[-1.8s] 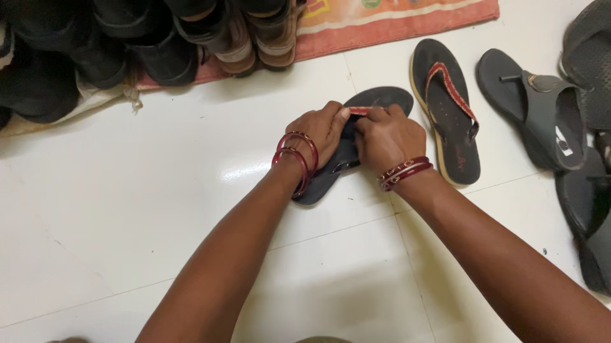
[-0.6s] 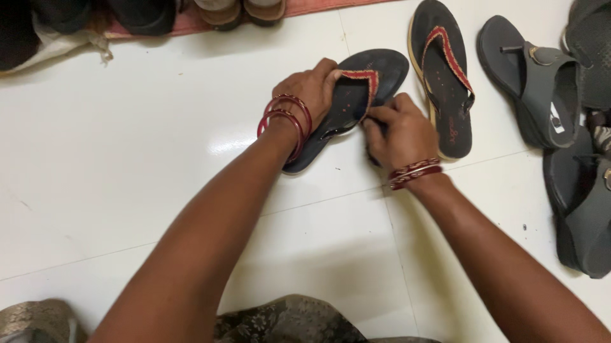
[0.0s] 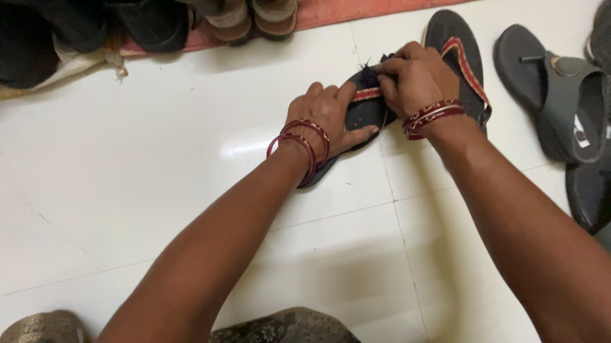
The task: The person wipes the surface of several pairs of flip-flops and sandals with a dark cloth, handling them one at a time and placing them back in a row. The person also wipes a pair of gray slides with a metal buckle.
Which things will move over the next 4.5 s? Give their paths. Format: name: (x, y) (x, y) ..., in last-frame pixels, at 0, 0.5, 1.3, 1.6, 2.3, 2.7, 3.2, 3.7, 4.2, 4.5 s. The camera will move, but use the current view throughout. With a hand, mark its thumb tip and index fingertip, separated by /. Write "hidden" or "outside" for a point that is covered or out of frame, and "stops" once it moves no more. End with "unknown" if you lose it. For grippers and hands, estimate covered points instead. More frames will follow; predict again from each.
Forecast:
black flip-flop with red strap: (357, 122) (357, 120) (265, 128) stops
black flip-flop with red strap: (460, 81) (460, 81) (398, 128) (399, 122) (398, 125) stops
dark cloth: (382, 76) (439, 98) (401, 160) (503, 92) (434, 86) (423, 130) (435, 106) (425, 86) (431, 105) (428, 89)
left hand: (373, 134)/(349, 94) (371, 127)/(342, 95) (341, 117)/(335, 85) (404, 110)/(393, 84) (385, 100)/(396, 86) (380, 106)/(394, 90) (380, 107)/(392, 88) (397, 112)/(398, 87) stops
right hand: (383, 74)/(381, 67) (451, 96)/(455, 87) (410, 150)/(417, 147) (491, 77)/(508, 64) (436, 84)/(435, 75) (417, 140)/(416, 133) (421, 119)/(420, 111) (416, 83)/(419, 78) (424, 110)/(421, 101) (427, 87)/(427, 77)

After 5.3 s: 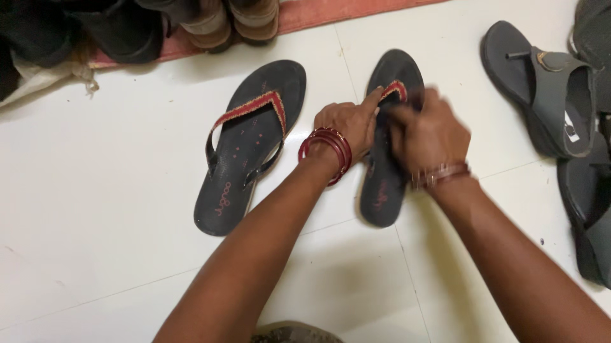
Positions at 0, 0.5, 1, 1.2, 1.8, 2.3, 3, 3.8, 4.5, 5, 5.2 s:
black flip-flop with red strap: (390, 137) (392, 136) (394, 130) (395, 129) (394, 130) (395, 128) (393, 127) (391, 142) (354, 153) (350, 147) (348, 141)
dark cloth: (393, 119) (398, 160) (391, 119) (398, 151) (392, 136) (392, 189) (395, 185) (387, 188) (381, 107) (366, 108) (343, 117)
left hand: (374, 115)/(378, 90) (370, 119)/(374, 87) (370, 122)/(371, 86) (370, 119)/(372, 85) (371, 127)/(372, 89) (371, 121)/(372, 87) (370, 121)/(371, 86) (365, 125)/(383, 93) (374, 178)/(378, 149) (370, 168)/(372, 158) (366, 168)/(366, 167)
right hand: (393, 121)/(389, 112) (398, 175)/(391, 163) (390, 134)/(389, 123) (401, 153)/(403, 144) (396, 144)/(402, 132) (398, 200)/(397, 184) (396, 197)/(395, 184) (396, 192)/(393, 174) (386, 116)/(379, 104) (373, 113)/(365, 107) (354, 131)/(345, 130)

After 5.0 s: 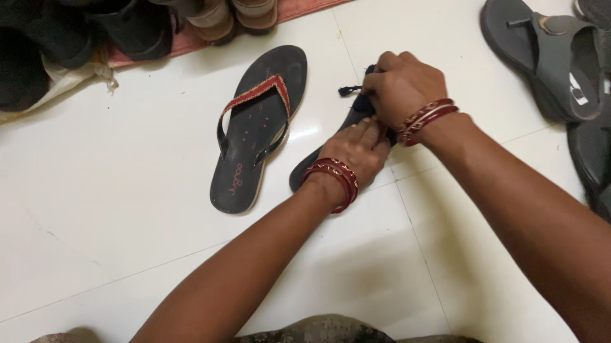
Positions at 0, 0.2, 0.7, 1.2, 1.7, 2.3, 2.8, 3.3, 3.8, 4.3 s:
black flip-flop with red strap: (355, 133) (353, 129) (356, 133) (360, 136) (355, 134) (364, 130) (367, 129) (367, 122) (370, 124) (374, 133)
dark cloth: (368, 93) (346, 104) (362, 97) (392, 75) (413, 92) (409, 73) (408, 73) (415, 118) (383, 121) (377, 120)
left hand: (376, 152)/(378, 142) (372, 153)/(372, 152) (377, 153)/(376, 152) (380, 153)/(378, 148) (378, 162)/(378, 145) (364, 136)/(381, 114) (358, 128)/(378, 105) (352, 107)/(358, 92) (351, 107)/(359, 94) (356, 100)/(355, 90)
right hand: (375, 97)/(367, 93) (358, 117)/(348, 117) (376, 108)/(368, 104) (400, 69)/(392, 66) (399, 115)/(400, 100) (407, 78)/(404, 72) (405, 81)/(402, 75) (408, 130)/(407, 120) (382, 137)/(379, 124) (380, 125)/(377, 116)

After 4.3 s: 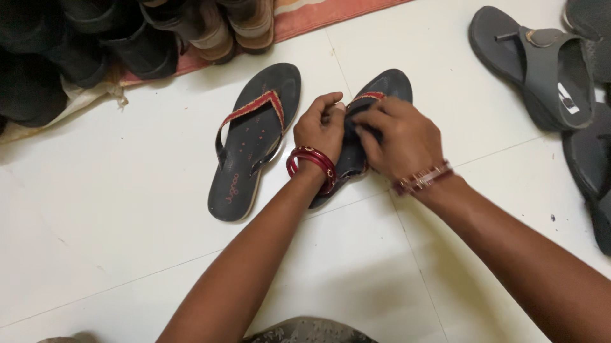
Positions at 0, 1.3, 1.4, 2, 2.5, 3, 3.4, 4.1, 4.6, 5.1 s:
black flip-flop with red strap: (253, 141) (253, 141) (253, 141) (253, 141) (253, 141) (253, 141) (246, 131) (248, 121) stops
black flip-flop with red strap: (361, 138) (355, 132) (357, 130) (359, 135) (359, 136) (358, 147) (348, 139) (318, 123) stops
dark cloth: (361, 126) (396, 113) (389, 120) (397, 124) (398, 151) (406, 133) (410, 116) (517, 81) outside outside
left hand: (341, 107)/(340, 97) (368, 138)/(363, 134) (367, 132)/(364, 129) (355, 114)/(354, 110) (344, 118)/(354, 113) (339, 127)/(342, 119) (269, 126)/(254, 108) (374, 81)/(381, 68) outside outside
right hand: (364, 131)/(360, 122) (399, 115)/(400, 108) (382, 132)/(382, 122) (388, 136)/(385, 127) (370, 179)/(367, 167) (403, 125)/(408, 116) (396, 110)/(411, 95) (507, 86)/(509, 66) outside outside

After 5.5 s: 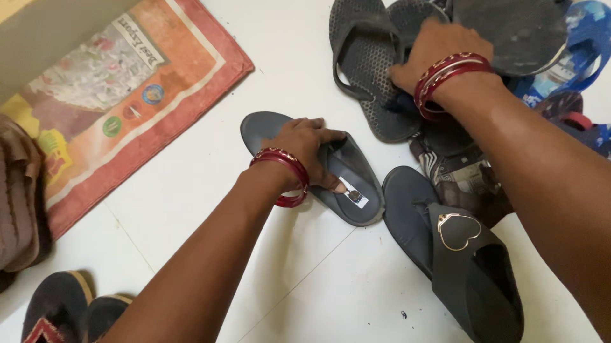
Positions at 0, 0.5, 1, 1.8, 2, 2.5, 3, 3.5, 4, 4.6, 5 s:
black flip-flop with red strap: (52, 319) (52, 319) (52, 319) (52, 319) (52, 319) (52, 319) (52, 319) (52, 319) outside outside outside
black flip-flop with red strap: (105, 322) (105, 322) (105, 322) (105, 322) (105, 322) (105, 322) (105, 322) (105, 322) outside outside outside
dark cloth: (406, 103) (401, 106) (404, 104) (446, 128) (403, 250) outside hidden outside (184, 287) (238, 280) (229, 310)
dark gray textured flip-flop: (370, 69) (374, 67) (371, 70) (344, 26) (294, 145) (239, 259) (239, 259) (239, 259) (239, 259) (238, 249) (215, 281)
dark gray textured flip-flop: (425, 52) (431, 59) (422, 58) outside (359, 103) (320, 223) stops
left hand: (340, 200)/(342, 137) (340, 200)/(343, 139) (339, 193)/(340, 134) (295, 210)/(293, 169) (211, 268)/(199, 231) outside outside outside outside outside/(70, 327) (154, 299)/(160, 265)
right hand: (392, 72)/(432, 39) (400, 67)/(423, 53) (402, 58)/(418, 49) (444, 15)/(475, 2) (340, 187)/(371, 149) outside/(218, 301) unknown

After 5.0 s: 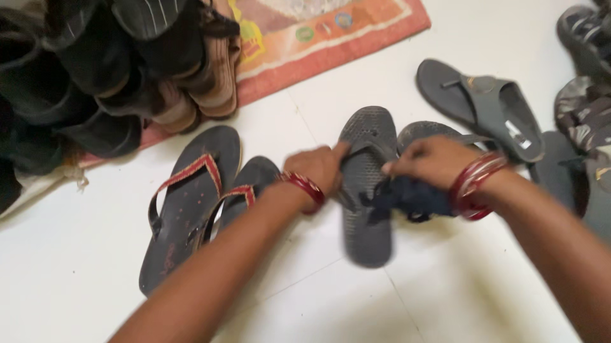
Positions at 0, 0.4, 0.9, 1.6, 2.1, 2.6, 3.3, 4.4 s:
dark cloth: (411, 198) (368, 140) (397, 134) (381, 181) (350, 139) (376, 143) (397, 182) (358, 178)
dark gray textured flip-flop: (368, 186) (349, 195) (348, 186) (349, 184) (348, 192) (347, 190) (346, 188) (346, 183)
left hand: (336, 172)/(342, 148) (359, 198)/(344, 153) (363, 205)/(339, 150) (368, 207)/(340, 149) (371, 207)/(340, 153) (366, 209)/(338, 152) (352, 167)/(339, 151) (343, 153)/(337, 150)
right hand: (392, 168)/(412, 177) (354, 122)/(362, 109) (389, 113)/(394, 110) (378, 179)/(387, 163) (346, 126)/(349, 112) (374, 128)/(377, 122) (387, 161)/(393, 151) (340, 201)/(338, 187)

